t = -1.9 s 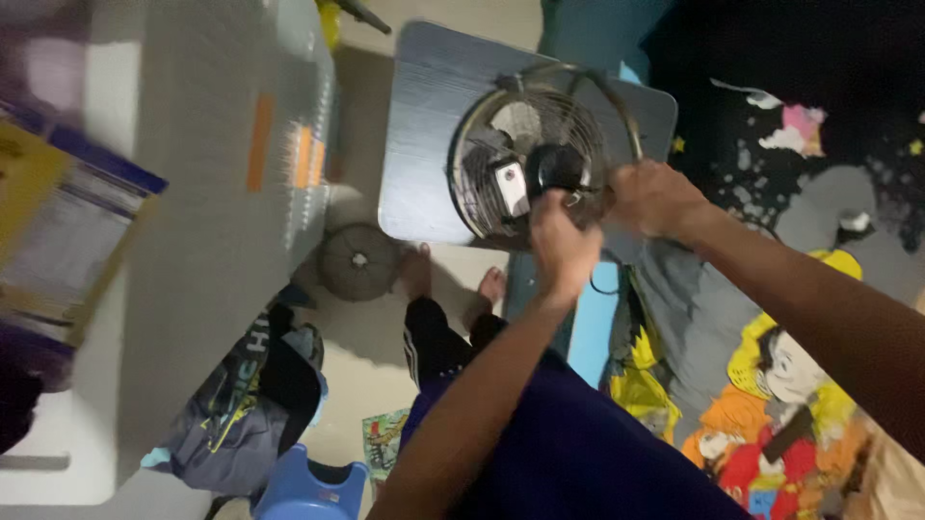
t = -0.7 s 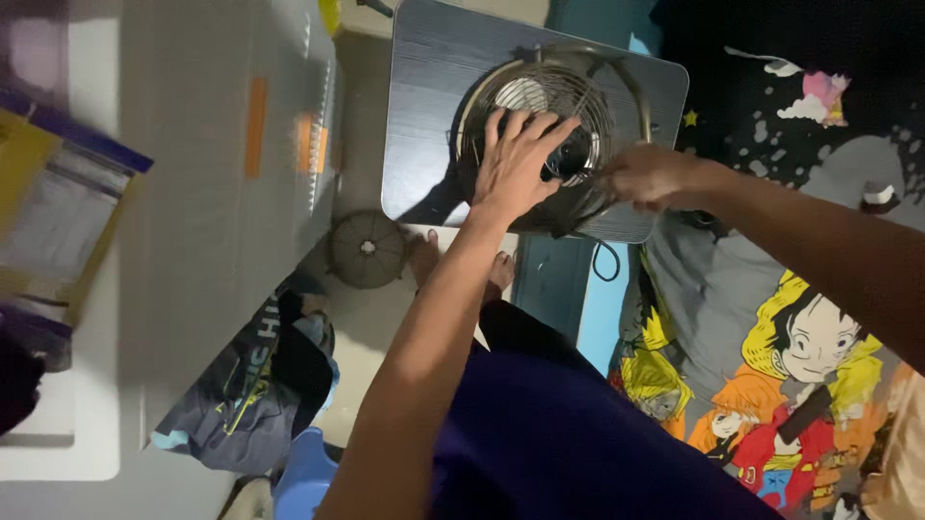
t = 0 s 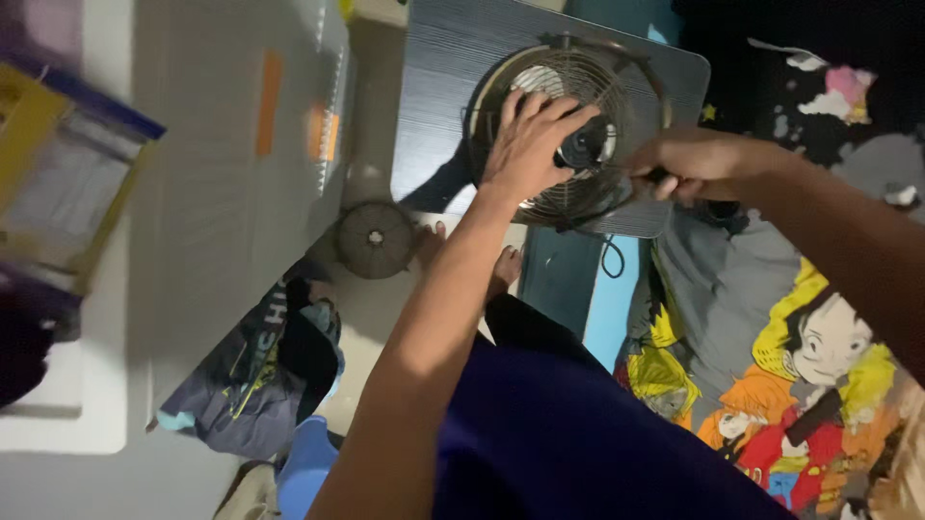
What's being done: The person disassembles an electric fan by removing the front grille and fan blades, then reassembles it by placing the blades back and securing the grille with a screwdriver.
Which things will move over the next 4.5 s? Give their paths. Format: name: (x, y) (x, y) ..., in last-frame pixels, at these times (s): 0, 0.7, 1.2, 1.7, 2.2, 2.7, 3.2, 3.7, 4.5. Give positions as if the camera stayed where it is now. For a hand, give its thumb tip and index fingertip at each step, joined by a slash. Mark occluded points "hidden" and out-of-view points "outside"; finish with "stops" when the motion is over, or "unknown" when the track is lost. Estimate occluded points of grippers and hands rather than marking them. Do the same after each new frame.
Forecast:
black-handled screwdriver: (647, 175) (627, 170) (631, 170) (623, 169) (626, 165) (649, 170) (721, 253) (914, 416) outside
small screwdriver bit: hidden hidden hidden hidden hidden hidden (722, 198) outside hidden
left hand: (564, 174)/(589, 108) (564, 176)/(588, 110) (565, 176)/(590, 112) (563, 177)/(591, 110) (563, 175)/(593, 109) (560, 176)/(600, 111) (720, 183)/(728, 171) outside (762, 258)/(755, 246)
right hand: (630, 179)/(630, 185) (639, 189)/(631, 184) (644, 186)/(638, 183) (618, 180)/(622, 183) (624, 169)/(624, 176) (651, 197)/(660, 200) (733, 250)/(698, 252) outside/(886, 402) outside

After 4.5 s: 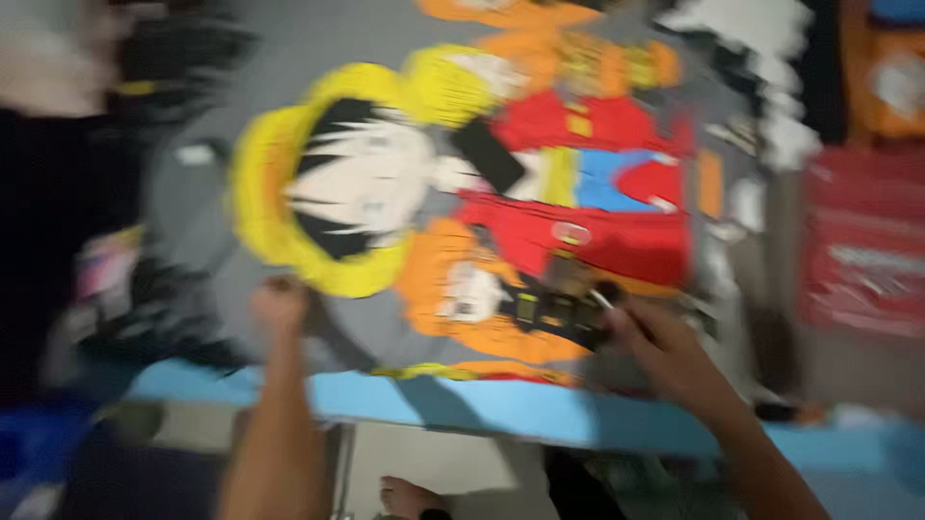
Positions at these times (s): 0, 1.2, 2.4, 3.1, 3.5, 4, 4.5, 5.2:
black-handled screwdriver: (613, 313) outside outside outside (917, 339) outside outside hidden
left hand: (295, 273)/(285, 281) outside outside outside outside unknown
right hand: (612, 313)/(603, 326) (916, 330)/outside (908, 328)/outside outside (920, 286)/(866, 296) outside outside unknown

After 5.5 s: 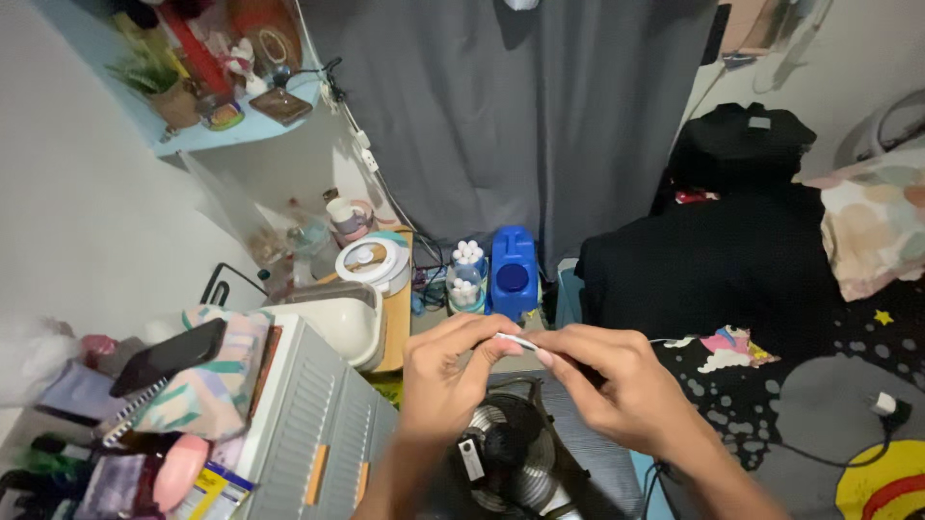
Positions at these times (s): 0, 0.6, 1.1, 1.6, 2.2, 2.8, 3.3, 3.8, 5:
metal electric fan: (506, 455) (506, 455) (506, 455) (506, 455) (498, 445) (486, 438) (433, 385) (443, 405) (534, 437)
black-handled screwdriver: (549, 354) (550, 351) (539, 400) (569, 419) (571, 431) (560, 420) (535, 384) (536, 400) (651, 404)
small chrome socket: (504, 337) (515, 344) (507, 385) (541, 386) (562, 408) (552, 392) (520, 358) (518, 381) (633, 380)
left hand: (504, 342)/(508, 332) (498, 336)/(509, 339) (472, 408)/(465, 399) (411, 446)/(408, 445) (474, 451)/(475, 450) (453, 451)/(442, 445) (403, 389)/(394, 376) (449, 405)/(421, 387) (600, 444)/(593, 432)
right hand: (546, 361)/(528, 340) (544, 349)/(526, 348) (531, 392)/(528, 411) (548, 411)/(551, 424) (553, 436)/(568, 436) (541, 421)/(553, 440) (515, 390)/(518, 400) (523, 408)/(532, 417) (639, 405)/(634, 410)

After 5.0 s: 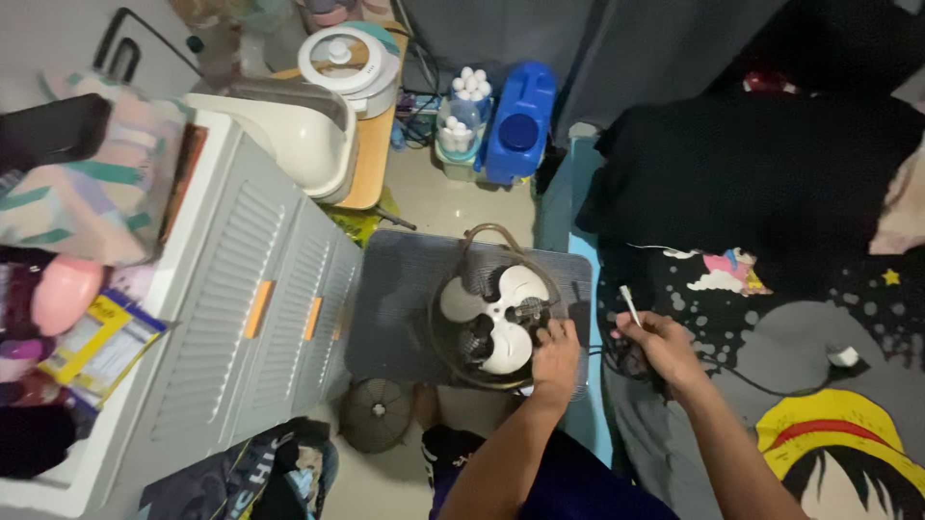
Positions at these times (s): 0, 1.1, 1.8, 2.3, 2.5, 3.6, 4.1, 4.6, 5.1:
metal electric fan: (494, 315) (501, 329) (501, 338) (503, 338) (503, 340) (502, 325) (500, 336) (476, 330) (467, 312)
black-handled screwdriver: (636, 321) (572, 351) (579, 328) (597, 362) (588, 375) (587, 330) (578, 323) (555, 313) (542, 319)
small chrome socket: (626, 292) (574, 327) (583, 301) (603, 336) (592, 352) (591, 298) (583, 296) (560, 284) (548, 289)
left hand: (560, 336)/(557, 324) (434, 335)/(436, 312) (450, 350)/(453, 326) (441, 301)/(427, 305) (438, 307)/(433, 331) (430, 295)/(448, 294) (443, 339)/(458, 340) (432, 313)/(449, 307) (400, 288)/(398, 276)
right hand: (623, 319)/(614, 321) (557, 344)/(568, 354) (567, 322)/(569, 326) (577, 357)/(594, 357) (571, 369)/(580, 372) (570, 321)/(563, 326) (565, 319)/(552, 323) (541, 314)/(528, 323) (526, 309)/(521, 314)

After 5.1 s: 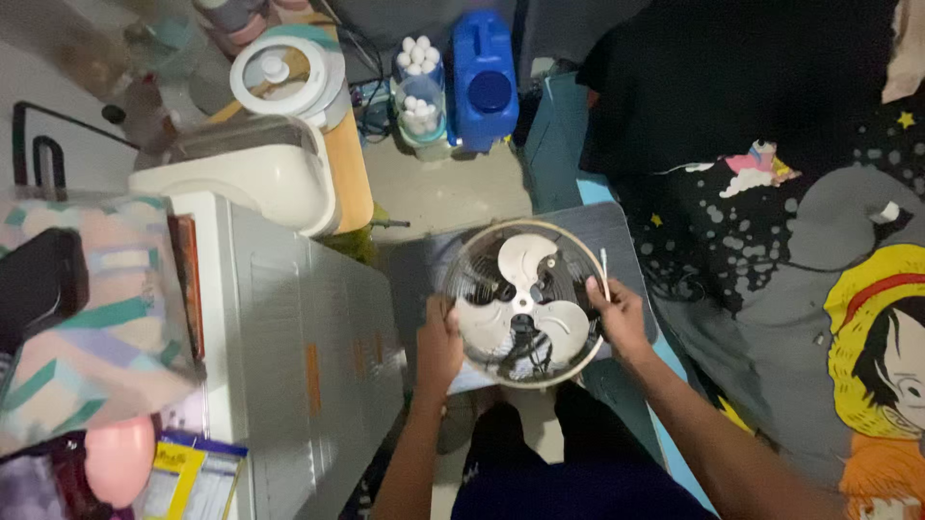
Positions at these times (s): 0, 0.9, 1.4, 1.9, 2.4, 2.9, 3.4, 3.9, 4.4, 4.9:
metal electric fan: (523, 303) (538, 294) (542, 293) (552, 294) (546, 295) (549, 299) (545, 294) (551, 290) (544, 294) (541, 297)
black-handled screwdriver: (607, 287) (611, 287) (608, 292) (631, 289) (646, 283) (656, 266) (602, 329) (548, 328) (539, 322) (535, 313)
small chrome socket: (603, 254) (608, 261) (603, 269) (624, 262) (635, 248) (636, 239) (560, 311) hidden hidden hidden
left hand: (454, 306)/(444, 294) (509, 375)/(514, 365) (515, 363)/(524, 367) (488, 317)/(471, 288) (474, 311)/(457, 296) (472, 325)/(447, 304) (500, 336)/(512, 326) (506, 334)/(515, 325) (503, 332)/(515, 322) (486, 313)/(509, 306)
right hand: (588, 282)/(582, 288) (596, 286)/(597, 296) (591, 283)/(582, 291) (608, 289)/(609, 297) (616, 292)/(635, 292) (641, 268)/(644, 286) (610, 334)/(596, 327) (544, 343)/(545, 331) (539, 336)/(544, 316) (549, 330)/(554, 319)

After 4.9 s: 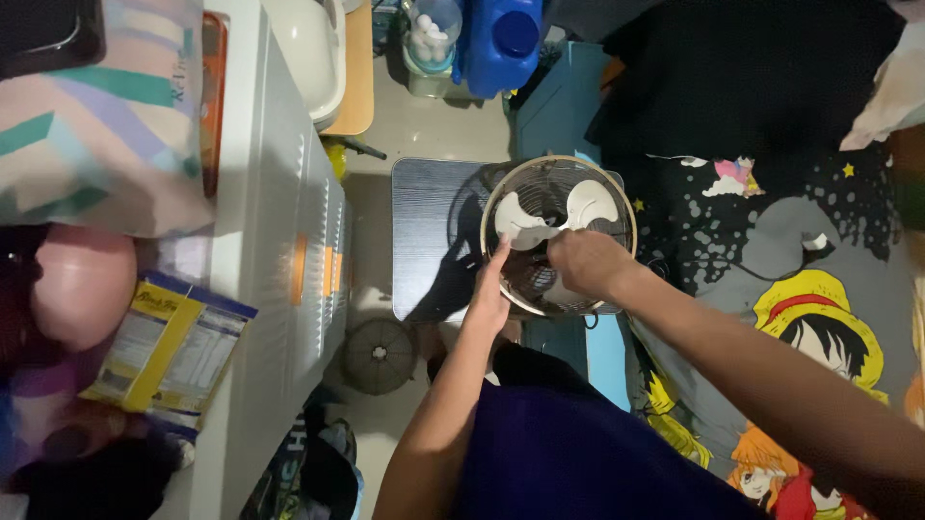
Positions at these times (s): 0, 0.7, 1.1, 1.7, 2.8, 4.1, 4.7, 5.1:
right hand: (564, 266)/(569, 258) (546, 264)/(566, 256) (553, 256)/(570, 249) (557, 258)/(551, 235) (566, 271)/(558, 244) (563, 263)/(561, 254) (561, 267)/(554, 254) (563, 262)/(563, 248)

